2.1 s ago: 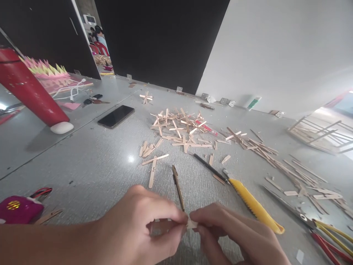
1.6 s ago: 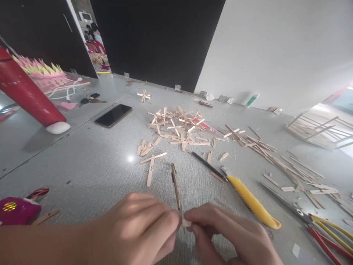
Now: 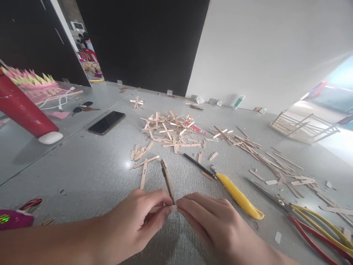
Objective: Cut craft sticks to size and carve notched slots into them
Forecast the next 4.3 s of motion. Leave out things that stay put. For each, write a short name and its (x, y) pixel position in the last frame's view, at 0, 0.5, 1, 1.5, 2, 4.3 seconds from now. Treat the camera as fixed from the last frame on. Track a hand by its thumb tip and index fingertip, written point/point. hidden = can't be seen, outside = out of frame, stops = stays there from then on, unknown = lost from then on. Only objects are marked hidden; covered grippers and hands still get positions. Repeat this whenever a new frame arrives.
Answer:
wooden craft stick with marked slot: (174, 208) (172, 210) (172, 209) (174, 202) (173, 205) (172, 193)
slim black and gold craft knife: (168, 182) (168, 182) (168, 182) (168, 182) (168, 182) (227, 229)
left hand: (169, 212)/(170, 221) (173, 209)/(166, 227) (178, 207)/(167, 221) (173, 197)/(168, 214) (169, 204)/(170, 216) (170, 197)/(151, 221)
right hand: (189, 214)/(179, 220) (180, 225)/(178, 226) (172, 220)/(174, 220) (185, 205)/(174, 204) (182, 208)/(172, 212) (194, 206)/(178, 208)

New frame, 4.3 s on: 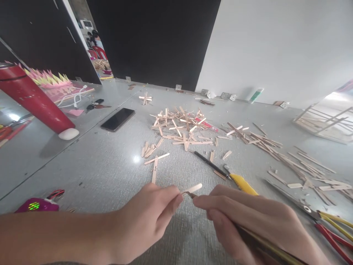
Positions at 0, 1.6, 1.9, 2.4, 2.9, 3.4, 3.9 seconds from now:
wooden craft stick with marked slot: (185, 192) (183, 186) (178, 168) (189, 210) (182, 204) (178, 202) (182, 209)
slim black and gold craft knife: (251, 238) hidden hidden hidden hidden (224, 190) (202, 218)
left hand: (183, 196)/(165, 218) (173, 178)/(170, 198) (175, 167)/(180, 189) (194, 204)/(180, 245) unknown

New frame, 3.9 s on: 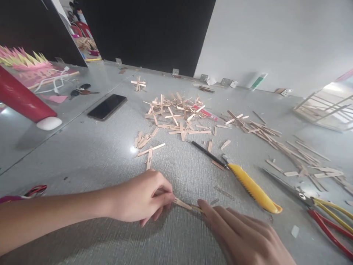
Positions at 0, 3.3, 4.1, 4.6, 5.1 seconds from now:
wooden craft stick with marked slot: (178, 202) (178, 183) (177, 180) (198, 241) (196, 223)
slim black and gold craft knife: (199, 210) hidden (187, 190) (203, 221) (205, 210)
left hand: (177, 196)/(159, 217) (175, 188)/(164, 215) (176, 185)/(168, 208) (177, 237)/(197, 228) unknown

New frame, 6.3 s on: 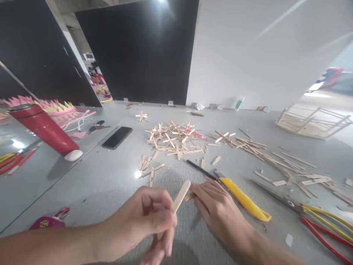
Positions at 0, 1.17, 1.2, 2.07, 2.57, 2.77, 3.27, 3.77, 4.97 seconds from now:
wooden craft stick with marked slot: (176, 205) (183, 225) (183, 226) (179, 232) (182, 219) (181, 217) (182, 223) (183, 225) (182, 221)
slim black and gold craft knife: (190, 197) (183, 205) stops
left hand: (178, 216)/(166, 230) (179, 223)/(183, 242) (179, 222)/(183, 243) (168, 227)/(173, 241) (180, 220)/(174, 239) (177, 218)/(177, 235) (176, 232)/(162, 244) (183, 228)/(172, 249) (183, 217)/(179, 236)
right hand: (196, 195)/(187, 196) (192, 229)/(176, 226) (192, 228)/(176, 226) unknown

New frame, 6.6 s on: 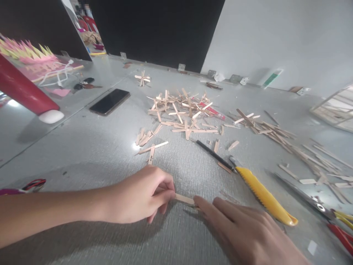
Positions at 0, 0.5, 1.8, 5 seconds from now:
wooden craft stick with marked slot: (179, 197) (181, 199) (183, 204) (195, 221)
left hand: (177, 193)/(165, 211) (179, 194)/(165, 212) (180, 197)/(173, 209) (185, 224)/(187, 239)
right hand: (224, 219)/(198, 203) (224, 227)/(198, 201) (222, 219)/(195, 204) unknown

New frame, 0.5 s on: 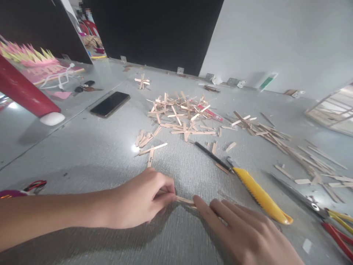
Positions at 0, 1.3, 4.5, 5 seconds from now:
wooden craft stick with marked slot: (179, 199) (182, 204) (193, 218) (193, 231)
left hand: (178, 195)/(164, 212) (179, 197)/(172, 209) (183, 222)/(185, 236) (184, 228)/(176, 256)
right hand: (221, 225)/(196, 201) (219, 218)/(193, 204) unknown

